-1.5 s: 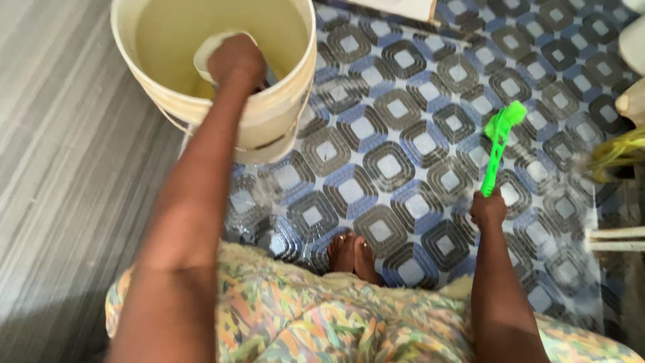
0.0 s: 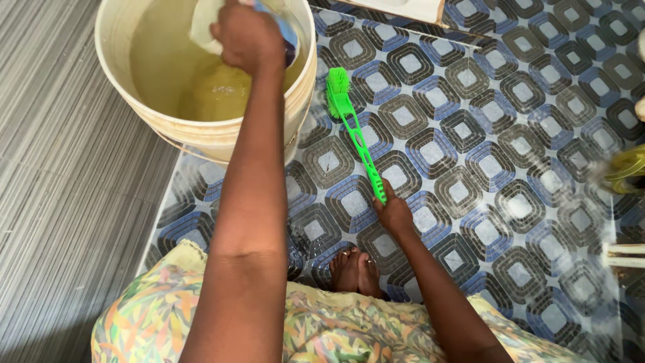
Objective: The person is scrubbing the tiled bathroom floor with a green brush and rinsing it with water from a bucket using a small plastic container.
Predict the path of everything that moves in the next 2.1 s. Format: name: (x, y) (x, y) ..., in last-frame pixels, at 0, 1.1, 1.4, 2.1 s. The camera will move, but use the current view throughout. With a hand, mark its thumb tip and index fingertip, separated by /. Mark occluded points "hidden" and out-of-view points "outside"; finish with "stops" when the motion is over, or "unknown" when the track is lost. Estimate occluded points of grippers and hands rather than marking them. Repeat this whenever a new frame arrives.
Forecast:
green scrub brush: (356, 136) (355, 137) (428, 136) (381, 143)
small blue and purple paint container: (257, 30) (341, 42) (366, 45) (365, 83)
right hand: (375, 200)/(385, 177) (376, 204)/(387, 181) (426, 192)/(442, 182) (394, 172)/(404, 155)

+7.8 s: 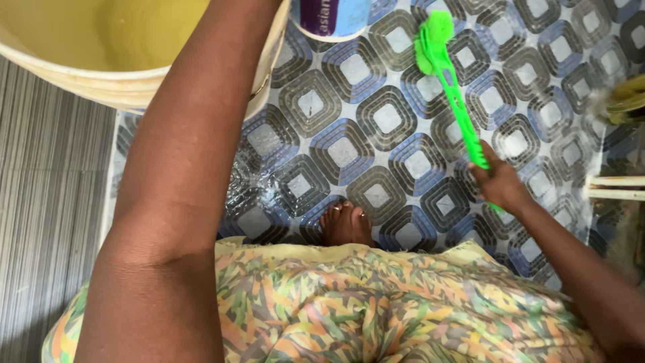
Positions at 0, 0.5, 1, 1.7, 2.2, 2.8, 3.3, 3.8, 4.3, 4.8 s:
green scrub brush: (456, 101) (454, 89) (386, 83) (493, 85) (418, 15) (343, 40) (487, 118) (472, 138) (463, 116) (456, 116)
right hand: (467, 169)/(480, 141) (468, 164)/(484, 140) (402, 157)/(409, 153) (458, 147)/(466, 137) (428, 74)/(436, 74) (362, 123)/(364, 120) (480, 175)/(486, 167) (456, 196)/(471, 185) (437, 181)/(448, 170) (428, 182)/(449, 167)

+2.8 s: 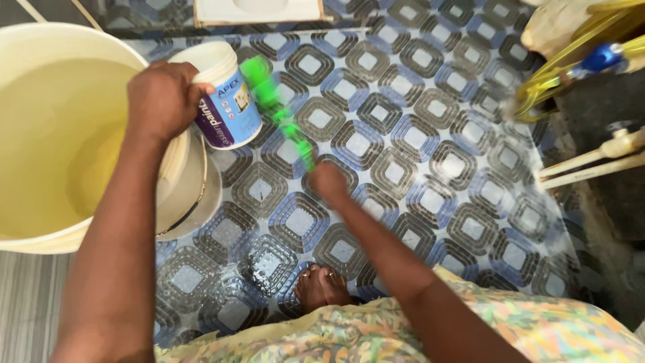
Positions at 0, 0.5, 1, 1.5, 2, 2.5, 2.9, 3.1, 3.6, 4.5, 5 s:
green scrub brush: (279, 113) (419, 141) (411, 161) (396, 146) (390, 147) (383, 150) (379, 153) (387, 148) (434, 148) (327, 140) (485, 143)
small blue and purple paint container: (222, 98) (229, 99) (223, 103) (207, 91) (204, 101) (217, 102) (221, 107) (217, 110) (204, 110) (211, 109) (216, 126)
left hand: (213, 85)/(196, 84) (221, 90)/(209, 84) (217, 95)/(205, 88) (191, 88)/(175, 88) (185, 100)/(166, 99) (202, 94)/(182, 94) (210, 95)/(194, 92) (206, 103)/(187, 101) (184, 104)/(174, 106) (197, 103)/(175, 101) (201, 118)/(189, 107)
right hand: (318, 174)/(320, 171) (432, 190)/(437, 181) (417, 216)/(428, 201) (395, 207)/(403, 194) (387, 211)/(403, 191) (381, 211)/(396, 189) (380, 216)/(396, 193) (397, 212)/(411, 192) (420, 203)/(421, 206) (350, 212)/(352, 202) (453, 187)/(463, 185)

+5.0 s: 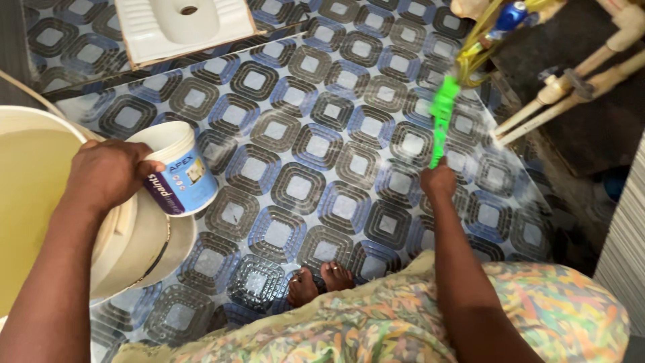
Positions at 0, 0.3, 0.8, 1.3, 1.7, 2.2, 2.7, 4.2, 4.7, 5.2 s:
green scrub brush: (441, 121) (292, 144) (391, 85) (220, 169) (399, 88) (244, 150) (394, 64) (372, 117) (263, 162) (413, 122)
small blue and purple paint container: (176, 169) (172, 161) (172, 156) (169, 166) (175, 168) (171, 153) stops
left hand: (159, 166)/(147, 158) (158, 148)/(147, 144) (157, 139)/(140, 140) (166, 151)/(147, 142) (176, 151)/(156, 147) (163, 143)/(140, 144) (160, 140)/(134, 150) (157, 132)/(135, 135) stops
right hand: (422, 169)/(431, 165) (323, 201)/(328, 191) (385, 130)/(393, 129) (254, 183)/(257, 170) (384, 131)/(391, 130) (298, 192)/(309, 187) (394, 107)/(402, 105) (387, 171)/(396, 167) (306, 217)/(310, 208) (409, 170)/(419, 167)

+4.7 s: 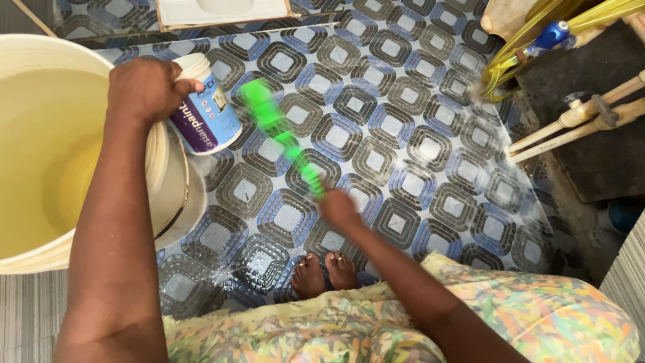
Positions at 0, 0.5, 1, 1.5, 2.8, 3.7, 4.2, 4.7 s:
green scrub brush: (284, 138) (434, 120) (253, 162) (451, 128) (354, 117) (450, 127) (384, 121) (382, 132)
small blue and purple paint container: (203, 106) (201, 107) (198, 107) (200, 111) (201, 109) (195, 109) (111, 69) (42, 182)
left hand: (201, 85)/(175, 87) (198, 86)/(174, 85) (196, 88)/(173, 87) (198, 90)/(176, 88) (199, 89)/(175, 89) (195, 90)/(173, 88) (88, 33)/(40, 43) (64, 149)/(28, 148)
right hand: (320, 200)/(324, 191) (424, 167)/(433, 165) (298, 210)/(302, 205) (431, 172)/(444, 170) (360, 174)/(369, 177) (439, 172)/(450, 166) (398, 174)/(402, 156) (396, 180)/(402, 166)

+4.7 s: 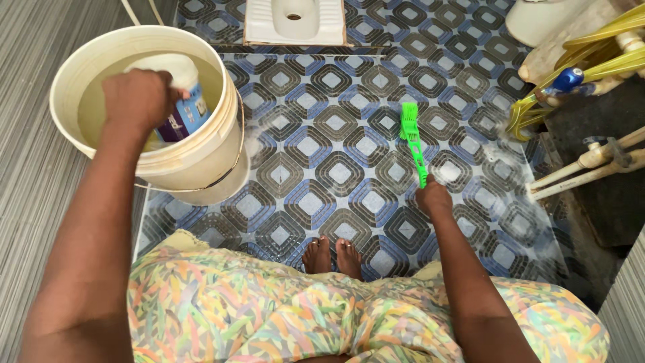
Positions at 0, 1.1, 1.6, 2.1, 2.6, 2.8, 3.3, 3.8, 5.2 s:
green scrub brush: (414, 145) (425, 143) (412, 143) (417, 146) (411, 144) (411, 145) (409, 146) (342, 148) (442, 94)
small blue and purple paint container: (176, 98) (170, 108) (170, 108) (170, 108) (158, 108) (166, 100) (163, 76) (277, 74) (272, 106)
left hand: (187, 89)/(168, 84) (464, 353)/outside (438, 343)/(472, 360) (461, 336)/(505, 357) (201, 103)/(193, 83) (164, 68)/(150, 69) (126, 37)/(129, 44) (276, 79)/(259, 77) (263, 104)/(246, 101)
right hand: (421, 189)/(429, 179) (429, 187)/(440, 176) (417, 188)/(427, 177) (418, 191)/(427, 181) (414, 191)/(423, 179) (415, 193)/(423, 180) (412, 194)/(422, 178) (363, 199)/(370, 188) (407, 133)/(418, 130)

